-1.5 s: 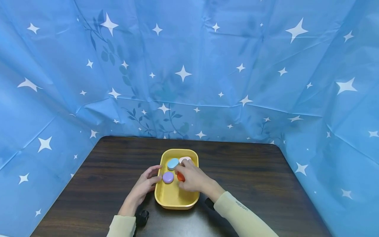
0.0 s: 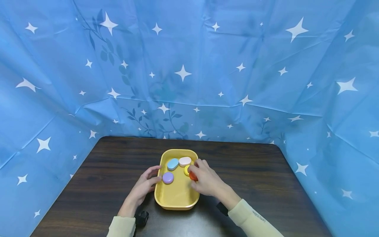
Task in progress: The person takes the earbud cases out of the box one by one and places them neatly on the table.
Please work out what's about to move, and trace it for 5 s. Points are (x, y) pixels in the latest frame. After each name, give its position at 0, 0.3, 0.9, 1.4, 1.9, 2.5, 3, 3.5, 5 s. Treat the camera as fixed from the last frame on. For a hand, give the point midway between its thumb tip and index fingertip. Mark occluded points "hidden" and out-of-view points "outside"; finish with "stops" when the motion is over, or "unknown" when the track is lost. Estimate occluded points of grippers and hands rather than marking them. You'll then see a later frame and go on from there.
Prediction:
round orange earbud case: (194, 176) (198, 175) (205, 172) (211, 169) (215, 168) (220, 167) (223, 165) (225, 166) (227, 166)
right hand: (193, 179) (197, 177) (204, 174) (210, 171) (215, 170) (220, 168) (224, 167) (226, 168) (229, 165)

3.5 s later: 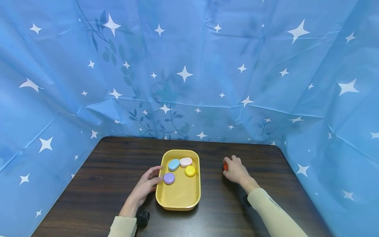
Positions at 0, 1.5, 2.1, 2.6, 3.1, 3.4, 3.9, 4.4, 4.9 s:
right hand: (227, 168) (230, 166) (227, 163) (224, 163) (219, 163) (216, 163) (212, 163) (206, 164) (202, 163)

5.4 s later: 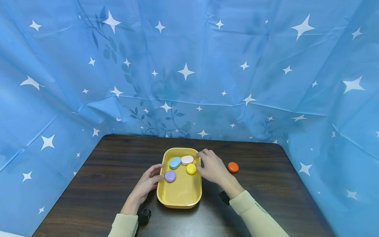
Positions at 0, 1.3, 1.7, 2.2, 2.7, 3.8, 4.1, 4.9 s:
round yellow earbud case: (191, 169) (191, 169) (191, 169) hidden hidden hidden hidden (180, 176)
right hand: (198, 162) (188, 166) (187, 168) (185, 168) (183, 170) (181, 174) (181, 174) (181, 179)

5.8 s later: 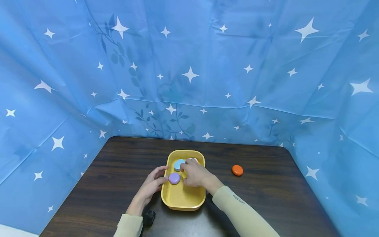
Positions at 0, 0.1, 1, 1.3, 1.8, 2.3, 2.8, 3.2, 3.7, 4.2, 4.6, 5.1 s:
round yellow earbud case: (185, 174) (185, 174) (190, 170) (192, 170) (196, 170) (201, 169) (207, 167) (210, 167) (214, 167) (217, 166) stops
right hand: (186, 178) (186, 177) (190, 173) (192, 172) (195, 171) (200, 169) (206, 168) (210, 168) (214, 167) (217, 167) stops

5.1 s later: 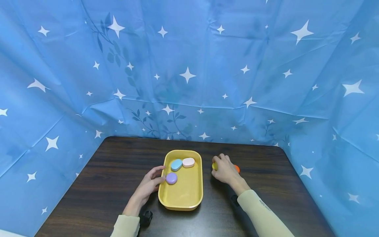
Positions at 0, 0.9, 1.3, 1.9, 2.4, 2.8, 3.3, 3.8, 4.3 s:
right hand: (216, 167) (217, 169) (217, 169) (218, 169) (217, 166) (215, 163) (212, 162) (208, 161) (204, 159)

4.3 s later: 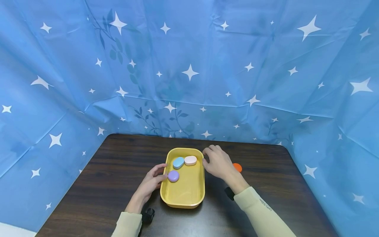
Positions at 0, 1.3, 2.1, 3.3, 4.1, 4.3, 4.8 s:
right hand: (206, 158) (194, 156) (186, 157) (176, 166) (173, 169) (173, 171) (172, 174)

